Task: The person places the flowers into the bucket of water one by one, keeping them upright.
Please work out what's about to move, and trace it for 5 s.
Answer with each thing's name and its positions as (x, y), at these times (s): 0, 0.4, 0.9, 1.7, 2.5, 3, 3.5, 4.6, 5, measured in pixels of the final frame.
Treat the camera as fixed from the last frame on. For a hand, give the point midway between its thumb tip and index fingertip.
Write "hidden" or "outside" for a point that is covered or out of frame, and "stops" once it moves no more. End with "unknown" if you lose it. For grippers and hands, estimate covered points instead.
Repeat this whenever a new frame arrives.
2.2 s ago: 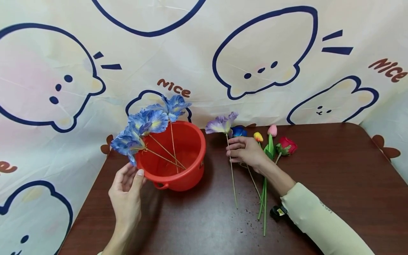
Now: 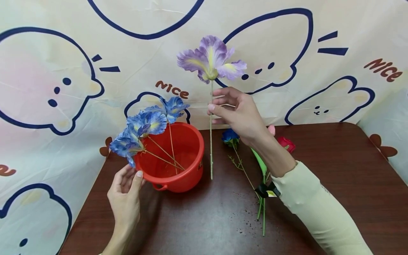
purple iris flower: (212, 62) (203, 59) (194, 54) (189, 74) (183, 87) (181, 94) (175, 99) (154, 113) (158, 112)
right hand: (207, 100) (199, 97) (190, 91) (183, 103) (178, 112) (175, 116) (171, 122) (155, 136) (163, 138)

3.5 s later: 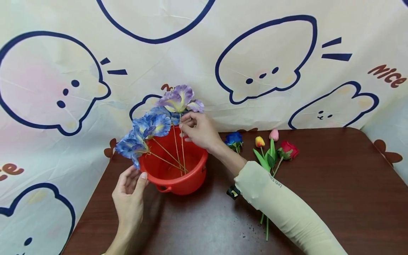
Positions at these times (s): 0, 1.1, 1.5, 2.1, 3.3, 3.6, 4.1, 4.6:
purple iris flower: (180, 101) (159, 115) (163, 114) stops
right hand: (176, 124) (160, 138) (168, 140) (204, 132) (245, 144) (249, 147) (245, 151) (240, 157)

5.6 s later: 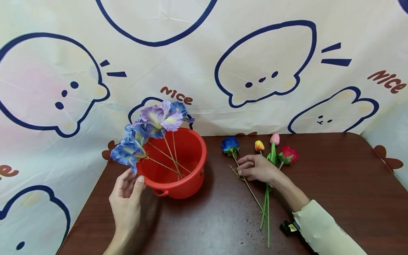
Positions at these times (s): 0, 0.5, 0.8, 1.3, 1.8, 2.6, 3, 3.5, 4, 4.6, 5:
blue rose: (230, 146) (236, 133) (241, 125) (245, 116) (234, 95) (198, 70) (172, 61) (150, 73) (144, 105) (139, 119) (139, 127)
right hand: (234, 168) (239, 157) (242, 152) (244, 147) (232, 131) (199, 113) (176, 108) (158, 114) (155, 136) (152, 147) (154, 153)

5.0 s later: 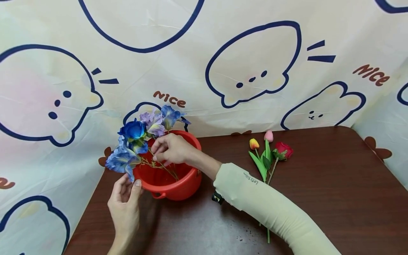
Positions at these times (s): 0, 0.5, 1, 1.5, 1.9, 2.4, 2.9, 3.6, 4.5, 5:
yellow-orange tulip: (254, 144) (254, 144) (254, 144) (254, 144) (254, 144) (254, 144) (254, 144) (254, 144) (253, 145) (236, 147)
right hand: (149, 157) (150, 157) (161, 150) (197, 142) (216, 144) (246, 147) (268, 154) (268, 169) (258, 177) (261, 173)

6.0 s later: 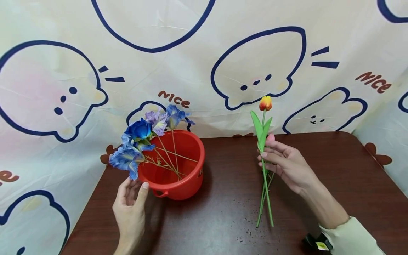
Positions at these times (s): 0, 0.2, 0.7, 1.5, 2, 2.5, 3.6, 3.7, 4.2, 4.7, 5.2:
yellow-orange tulip: (265, 104) (264, 100) (253, 89) (238, 53) (220, 60) (207, 64) (186, 87) (189, 86) (187, 101) stops
right hand: (256, 150) (254, 147) (242, 140) (213, 111) (199, 109) (193, 113) (177, 128) (179, 127) (187, 122) (206, 122) (230, 132)

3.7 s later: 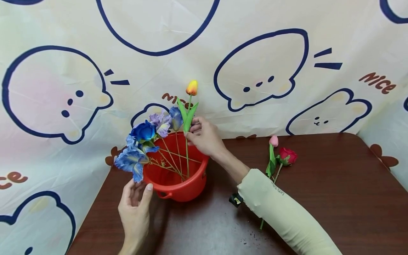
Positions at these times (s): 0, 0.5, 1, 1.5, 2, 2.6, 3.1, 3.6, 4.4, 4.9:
yellow-orange tulip: (192, 89) (191, 103) stops
red rose: (288, 157) (288, 157) (288, 157) (288, 157) (288, 157) (288, 157) (288, 157) (288, 157) (285, 154) (282, 148)
right hand: (182, 128) (190, 124) (210, 123) (233, 133) (253, 141) (272, 148) (282, 156) (282, 163) (275, 167) (273, 164)

